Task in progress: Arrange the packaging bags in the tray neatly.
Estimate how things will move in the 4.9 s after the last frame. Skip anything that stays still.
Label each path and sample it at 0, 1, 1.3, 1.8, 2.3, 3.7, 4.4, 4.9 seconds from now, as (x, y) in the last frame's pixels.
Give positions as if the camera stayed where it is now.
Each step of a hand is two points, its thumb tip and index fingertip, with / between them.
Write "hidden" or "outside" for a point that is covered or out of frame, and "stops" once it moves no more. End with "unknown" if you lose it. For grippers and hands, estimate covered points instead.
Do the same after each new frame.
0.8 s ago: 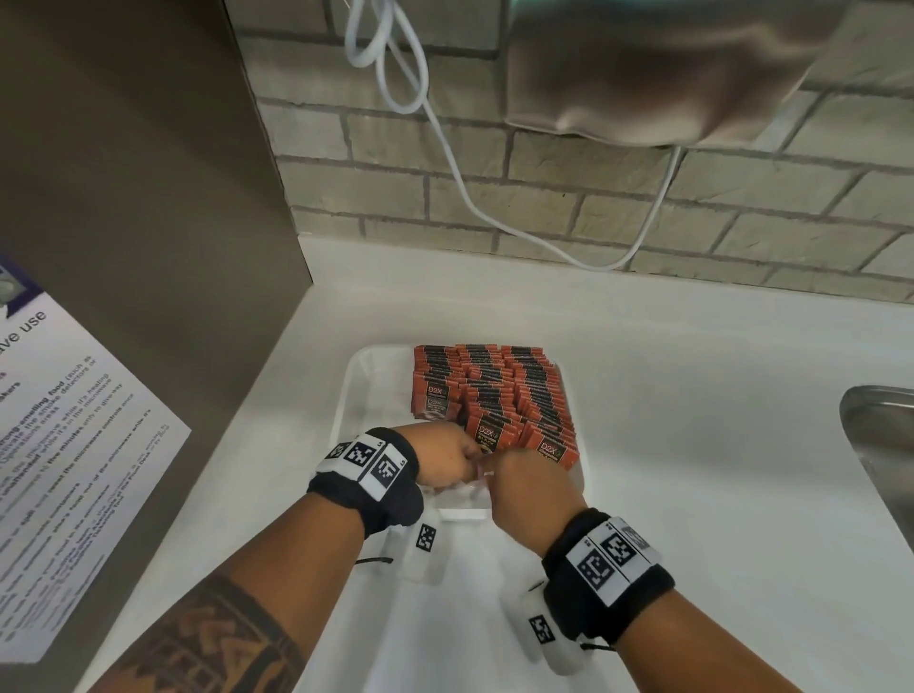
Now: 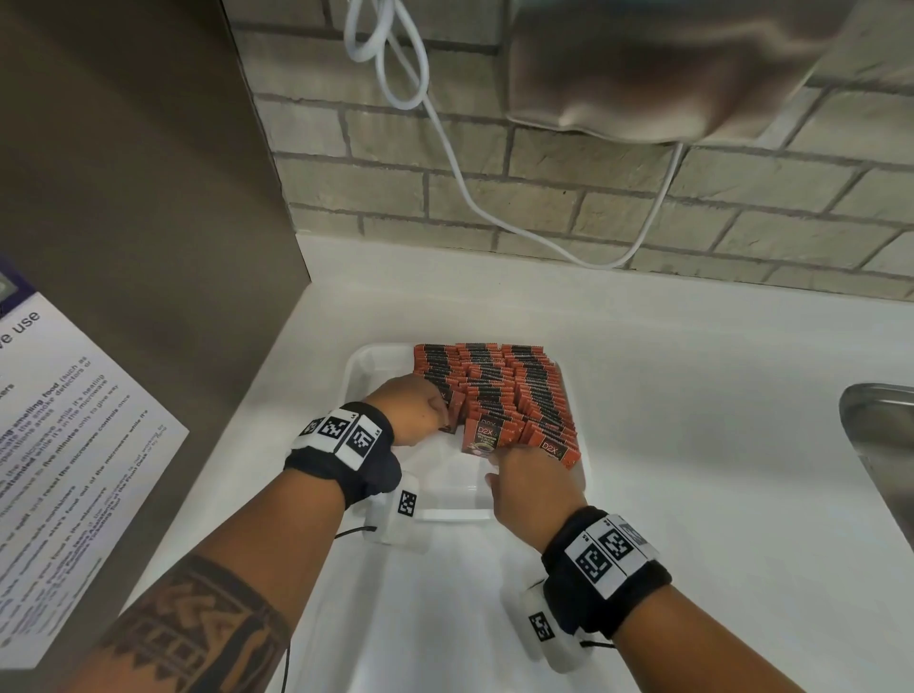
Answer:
left hand: (435, 413)/(439, 425) (449, 452)/(444, 466) (452, 455)/(441, 467) (440, 454)/(436, 461) (448, 460)/(459, 463) (452, 434)/(448, 443) (451, 443)/(436, 460) (462, 463)/(455, 477)
right hand: (486, 465)/(489, 455) (480, 461)/(486, 459) (480, 465)/(482, 459) (478, 472)/(481, 473) (483, 462)/(487, 455) (486, 456)/(489, 452) (483, 454)/(486, 444) (491, 459)/(487, 461)

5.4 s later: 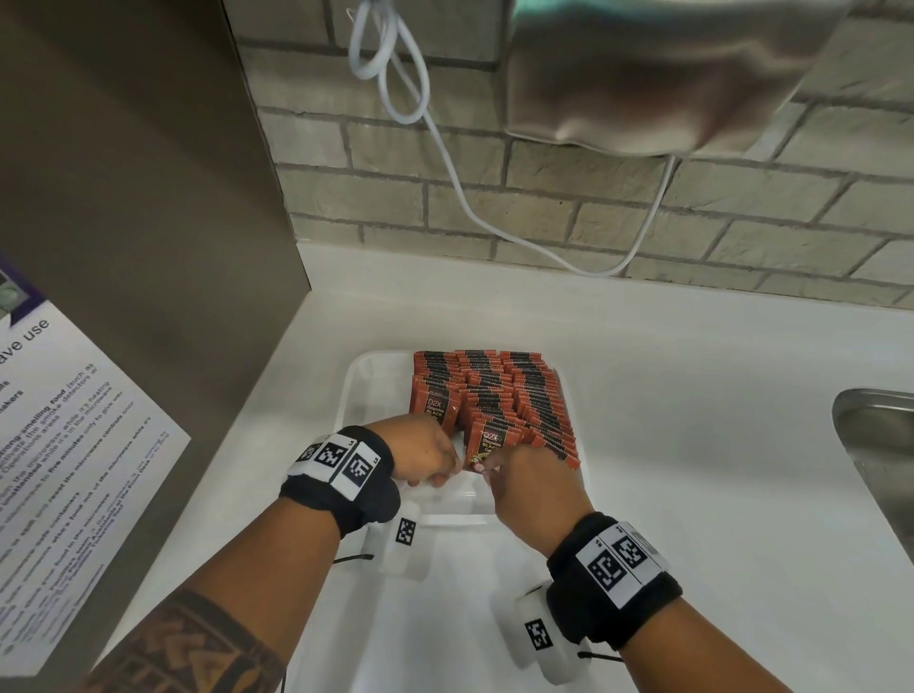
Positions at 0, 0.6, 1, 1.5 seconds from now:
left hand: (449, 470)/(448, 482) (323, 404)/(322, 386) (338, 417)/(341, 401) (340, 408)/(348, 390)
right hand: (497, 468)/(487, 476) (598, 433)/(589, 432) (591, 438)/(576, 443) (592, 449)/(578, 452)

